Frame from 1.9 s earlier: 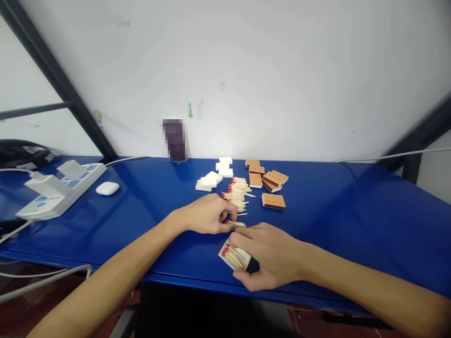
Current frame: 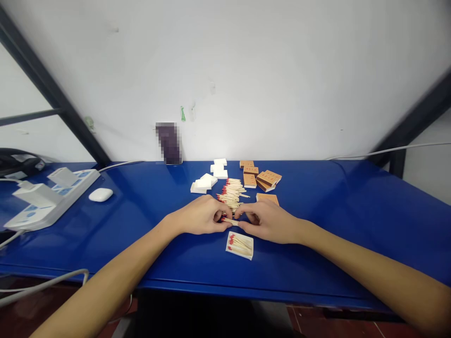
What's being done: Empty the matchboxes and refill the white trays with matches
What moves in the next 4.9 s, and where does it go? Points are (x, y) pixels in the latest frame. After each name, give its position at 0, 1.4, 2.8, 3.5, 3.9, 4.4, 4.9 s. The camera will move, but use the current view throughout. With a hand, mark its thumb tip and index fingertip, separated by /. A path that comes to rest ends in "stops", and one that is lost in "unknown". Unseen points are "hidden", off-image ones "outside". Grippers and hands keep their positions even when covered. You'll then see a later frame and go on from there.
small bunch of red-tipped matches: (230, 222) (235, 220) (240, 225) (241, 240) hidden hidden hidden
left hand: (230, 225)/(230, 225) (229, 225)/(230, 225) (233, 231)/(234, 231) (232, 247)/(232, 242) (230, 230)/(230, 230) (226, 222)/(226, 226) (226, 222)/(229, 225)
right hand: (239, 224)/(237, 223) (239, 224)/(238, 224) (243, 231)/(248, 235) (246, 246)/(254, 252) (247, 231)/(250, 235) (238, 224)/(238, 227) (239, 224)/(241, 227)

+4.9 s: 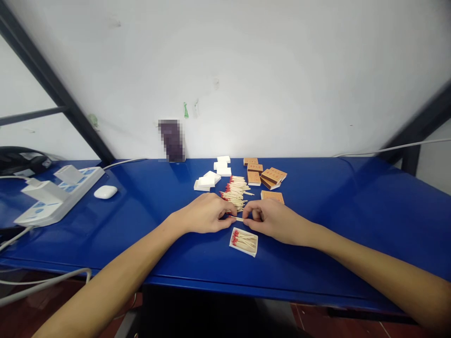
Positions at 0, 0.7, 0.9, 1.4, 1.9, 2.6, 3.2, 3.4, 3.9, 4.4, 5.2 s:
a few red-tipped matches: (238, 219) (240, 221) (241, 220) (240, 216) (241, 212) (238, 210) (238, 209) (242, 209) (245, 240) hidden hidden
left hand: (231, 220)/(234, 222) (232, 221)/(234, 222) (232, 222)/(234, 223) (232, 219)/(232, 221) (233, 216)/(234, 217) (233, 213)/(233, 214) (234, 213)/(234, 213) (237, 220)/(237, 214) (241, 256)/(235, 234) (242, 254)/(232, 236) (237, 219)/(229, 219)
right hand: (244, 222)/(246, 225) (249, 224)/(250, 227) (250, 224)/(251, 226) (249, 218)/(250, 221) (247, 215)/(246, 216) (247, 212)/(245, 216) (248, 213)/(246, 218) (254, 212)/(252, 216) (254, 243)/(258, 246) (254, 230)/(260, 238) (251, 215)/(250, 218)

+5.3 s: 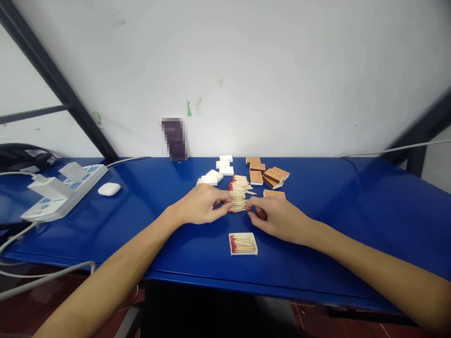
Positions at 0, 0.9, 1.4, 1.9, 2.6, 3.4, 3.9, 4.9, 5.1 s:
small bundle of red-tipped matches: hidden hidden hidden (237, 211) (236, 219) stops
left hand: (231, 207)/(229, 211) (235, 212)/(236, 199) (234, 203)/(232, 196) (229, 195)/(223, 201) (227, 198)/(221, 203) (228, 203)/(222, 205) (227, 204)/(215, 209) (231, 218)/(213, 217) (232, 215)/(213, 217)
right hand: (252, 214)/(249, 215) (243, 208)/(240, 205) (245, 207)/(245, 210) (246, 208)/(247, 210) (247, 219)/(248, 222) (250, 219)/(247, 222) (247, 220)/(246, 226) (243, 221)/(240, 221) (243, 222)/(243, 224)

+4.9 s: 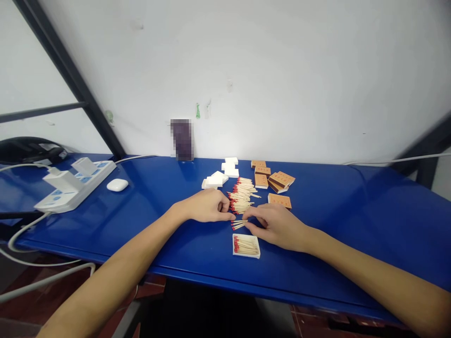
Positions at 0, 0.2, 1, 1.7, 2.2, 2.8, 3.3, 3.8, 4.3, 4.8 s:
left hand: (235, 219)/(218, 217) (237, 217)/(218, 217) (230, 213)/(217, 214) (231, 213)/(217, 214) (228, 218)/(218, 216) (232, 225)/(219, 218) (234, 226)/(219, 218) (236, 226)/(218, 217) (236, 230)/(217, 217) (233, 213)/(217, 213)

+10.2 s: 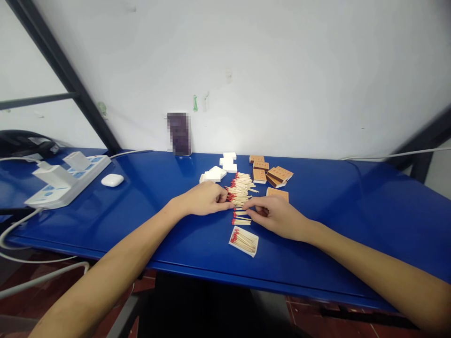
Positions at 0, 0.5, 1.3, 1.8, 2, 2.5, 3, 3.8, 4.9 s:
small bundle of red-tipped matches: (242, 222) (242, 222) (242, 217) (243, 216) (243, 216) (243, 215) (245, 215) (250, 216) (250, 214)
left hand: (235, 206)/(215, 206) (235, 207)/(215, 206) (229, 215)/(218, 211) (238, 223)/(238, 213) (238, 224)/(236, 216) (239, 221)/(237, 218) (239, 220)/(237, 218) (245, 221)/(237, 214) (247, 220)/(245, 216)
right hand: (249, 212)/(243, 213) (248, 212)/(243, 213) (246, 221)/(239, 213) (247, 218)/(242, 217) (247, 218)/(243, 217) (249, 216)/(245, 217) (250, 216)/(248, 219) (256, 217)/(254, 219) (252, 217)/(253, 219)

